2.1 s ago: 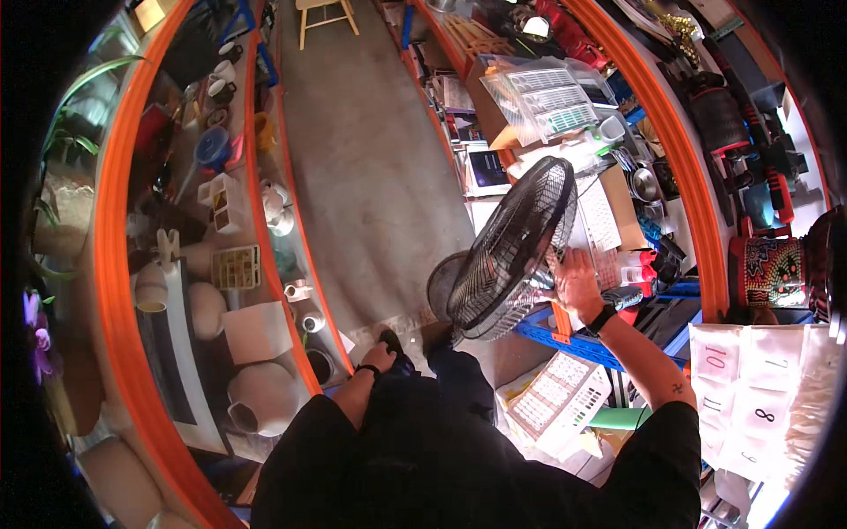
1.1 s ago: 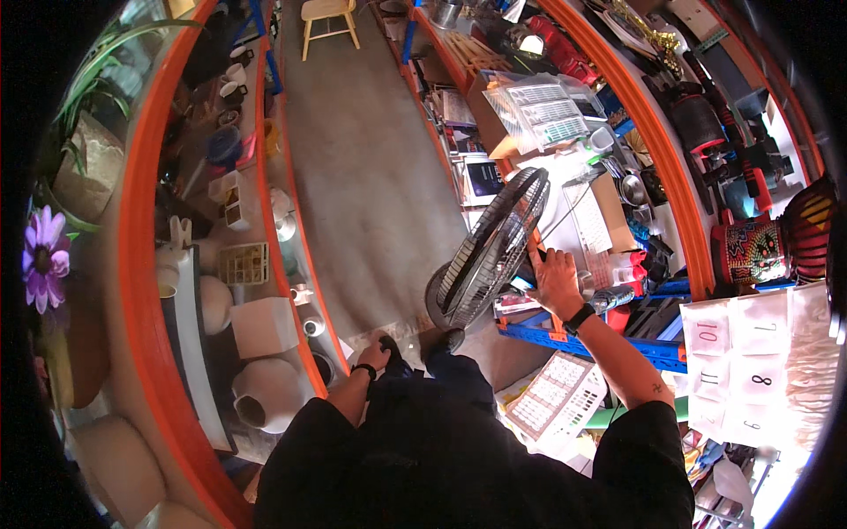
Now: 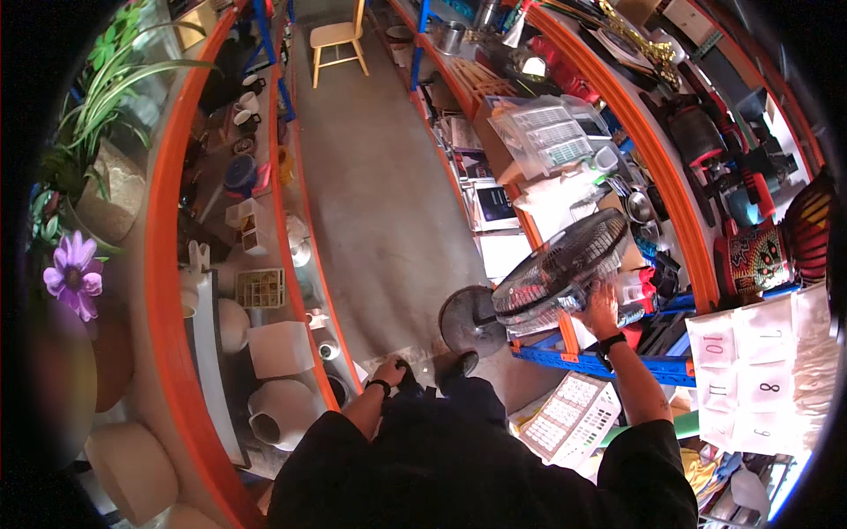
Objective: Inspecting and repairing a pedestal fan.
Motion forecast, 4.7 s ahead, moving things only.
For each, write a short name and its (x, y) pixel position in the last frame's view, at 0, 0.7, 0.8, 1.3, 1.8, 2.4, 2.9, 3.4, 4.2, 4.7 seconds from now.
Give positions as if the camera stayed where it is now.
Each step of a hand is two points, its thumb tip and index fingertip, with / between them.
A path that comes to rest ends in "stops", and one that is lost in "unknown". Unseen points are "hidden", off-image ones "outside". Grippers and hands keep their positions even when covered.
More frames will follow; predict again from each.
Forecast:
black pedestal fan: (560, 272) (559, 267) (561, 270) (562, 272) (569, 284) (566, 282) (574, 275) (571, 284) (533, 281) (510, 301)
left hand: (406, 368)/(404, 358) (399, 368)/(388, 361) (400, 368)/(390, 361) (406, 369)/(396, 358) (403, 372)/(394, 361) (403, 368)/(394, 360) (399, 372)/(390, 364) (402, 373)/(394, 365) (405, 368)/(402, 358) (392, 378)/(382, 371)
right hand: (575, 314)/(601, 278) (577, 309)/(596, 270) (581, 311)/(597, 274) (579, 315)/(599, 275) (591, 316)/(602, 283) (586, 314)/(599, 281) (590, 304)/(608, 273) (586, 313)/(607, 278) (551, 321)/(573, 289) (531, 340)/(552, 303)

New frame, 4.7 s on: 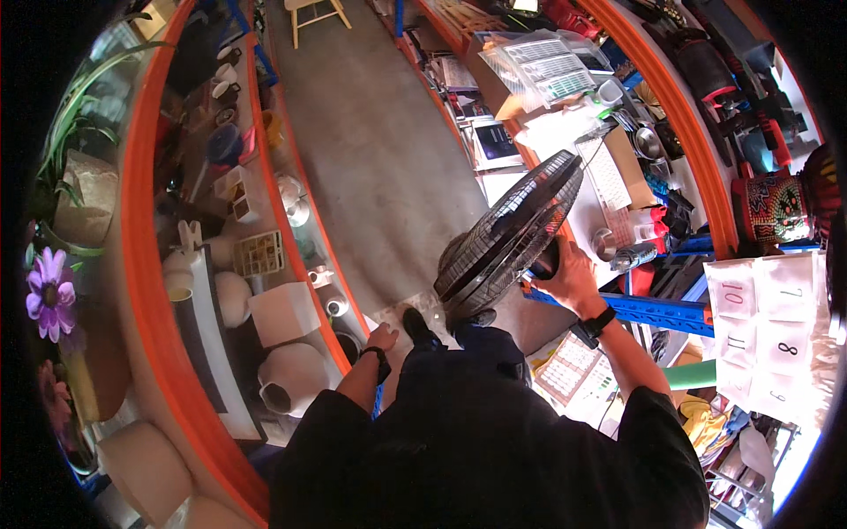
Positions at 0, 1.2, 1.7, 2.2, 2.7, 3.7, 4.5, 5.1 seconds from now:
black pedestal fan: (511, 238) (527, 201) (511, 192) (486, 201) (471, 182) (467, 133) (493, 133) (514, 127)
left hand: (398, 330)/(387, 324) (539, 216)/(510, 226) (526, 206)/(516, 216) (518, 218)/(506, 224) (527, 194)/(513, 201) (522, 136)/(510, 155) (547, 139)/(525, 158) (531, 173)/(504, 187)
right hand: (537, 278)/(556, 237) (542, 253)/(561, 215) (547, 253)/(541, 236) (478, 259)/(481, 244) (498, 218)/(490, 211) (484, 179)/(475, 175) (509, 209)/(506, 201) (526, 215)/(525, 217)

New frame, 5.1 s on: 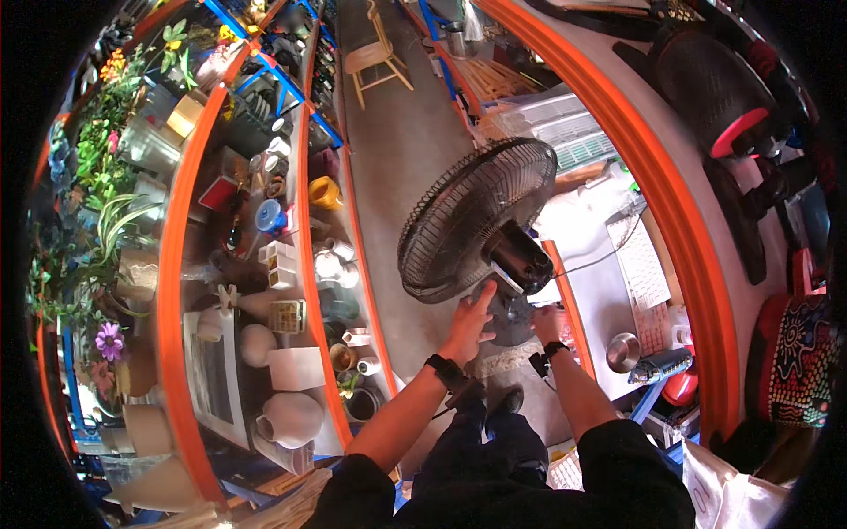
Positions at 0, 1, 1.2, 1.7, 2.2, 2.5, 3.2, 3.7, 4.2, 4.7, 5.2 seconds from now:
black pedestal fan: (484, 227) (481, 221) (477, 215) (471, 208) (477, 202) (478, 204) (453, 225) (451, 225) (456, 218) (468, 200) (457, 212)
left hand: (488, 287)/(479, 294) (507, 238)/(488, 246) (501, 235)/(483, 240) (492, 221)/(478, 234) (503, 213)/(490, 231) (505, 215)/(492, 234) (487, 236)/(481, 251) (484, 240)/(487, 253) (490, 236)/(482, 248) (490, 225)/(472, 238) (485, 232)/(479, 246)
right hand: (535, 312)/(537, 313) (511, 252)/(525, 234) (507, 248)/(521, 231) (498, 232)/(509, 218) (511, 224)/(523, 210) (512, 230)/(524, 216) (480, 300)/(493, 282) (477, 286)/(481, 270) (466, 277)/(475, 257) (471, 273)/(475, 253) (480, 275)/(476, 258)

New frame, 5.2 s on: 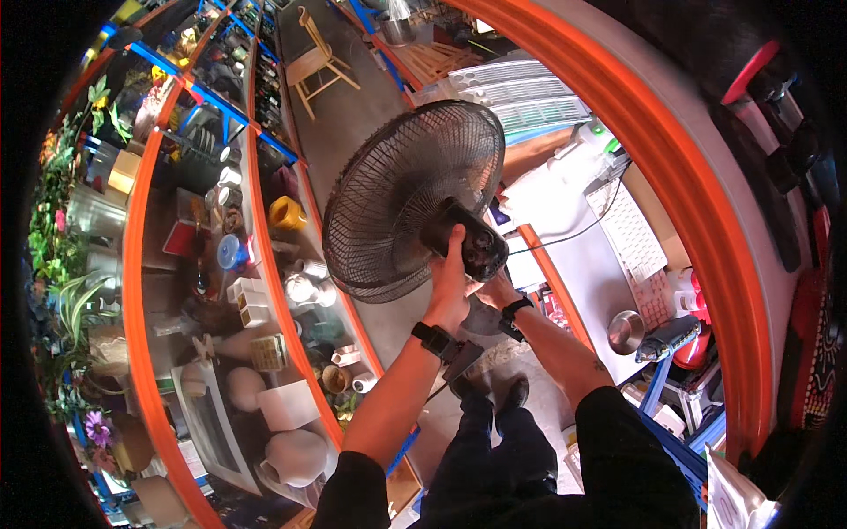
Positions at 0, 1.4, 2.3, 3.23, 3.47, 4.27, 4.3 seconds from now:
black pedestal fan: (426, 209) (430, 184) (425, 236) (422, 218) (414, 233) (400, 229) (399, 228)
left hand: (458, 229)/(456, 243) (448, 211)/(448, 231) (380, 320)/(343, 308) (380, 314)/(338, 300) (377, 320)/(336, 307) (366, 318)/(332, 304) (365, 318)/(331, 303)
right hand: (465, 273)/(458, 254) (452, 240)/(474, 197) (482, 294)/(477, 235) (477, 264)/(475, 213) (475, 282)/(470, 226) (465, 264)/(461, 214) (464, 264)/(460, 213)

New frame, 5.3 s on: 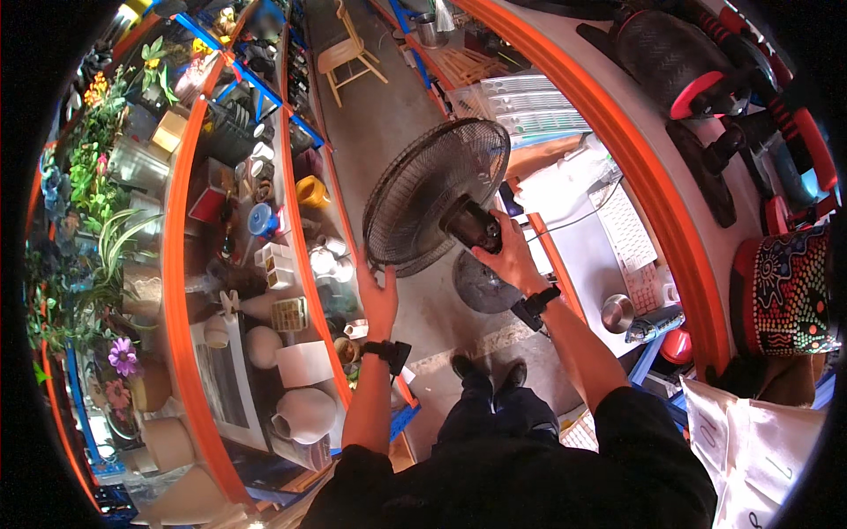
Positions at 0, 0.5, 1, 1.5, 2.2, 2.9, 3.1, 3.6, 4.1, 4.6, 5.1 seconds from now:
black pedestal fan: (443, 204) (451, 183) (456, 178) (450, 178) (469, 171) (478, 165) (474, 168) (483, 174) (483, 174) (488, 179) (504, 187)
left hand: (390, 267)/(363, 247) (391, 243)/(365, 232) (463, 210)/(454, 221) (477, 202)/(478, 215) (495, 198)/(491, 207) (487, 186)/(485, 207) (479, 200)/(467, 215) (421, 363)/(428, 368) (409, 423)/(410, 426) (422, 397)/(422, 398) (403, 431)/(406, 433)
right hand: (476, 250)/(493, 211) (474, 224)/(493, 192) (474, 223)/(491, 187) (548, 185)/(560, 203) (544, 183)/(546, 182) (545, 214)/(543, 220) (548, 241)/(545, 243) (562, 242)/(567, 231) (555, 271)/(560, 271) (529, 221)/(562, 188) (538, 231)/(555, 196)

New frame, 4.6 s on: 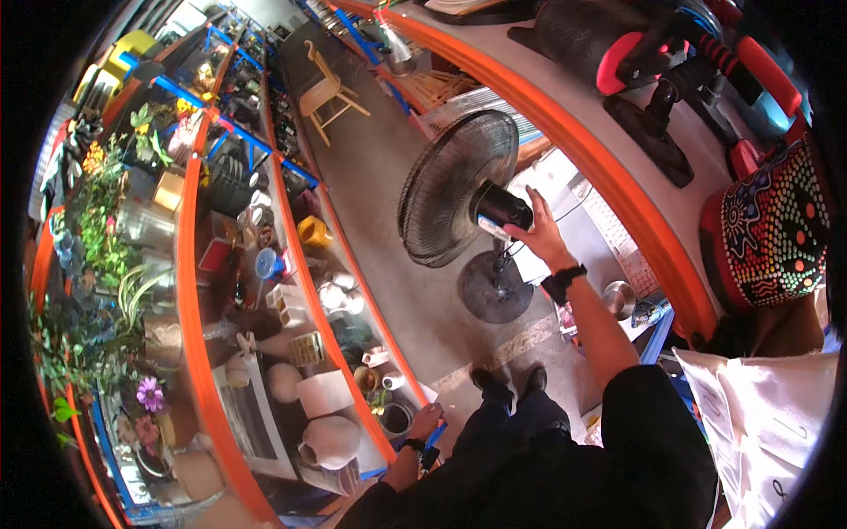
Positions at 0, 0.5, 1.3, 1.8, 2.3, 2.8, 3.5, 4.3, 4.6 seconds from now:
black pedestal fan: (466, 194) (483, 199) (459, 210) (475, 253) (488, 276) (481, 252) (469, 220) (433, 232) (419, 249)
left hand: (441, 413)/(442, 414) (428, 448)/(432, 450) (441, 338)/(443, 335) (525, 296)/(498, 273) (533, 316)/(508, 295) (479, 353)/(480, 353) (439, 393)/(437, 392) (439, 396)/(440, 396) (457, 343)/(458, 341)
right hand: (509, 227)/(535, 190) (520, 235)/(531, 198) (488, 255)/(504, 215) (480, 291)/(485, 248) (498, 317)/(507, 274) (524, 282)/(532, 242) (496, 243)/(502, 203) (455, 260)/(459, 214) (444, 278)/(444, 224)

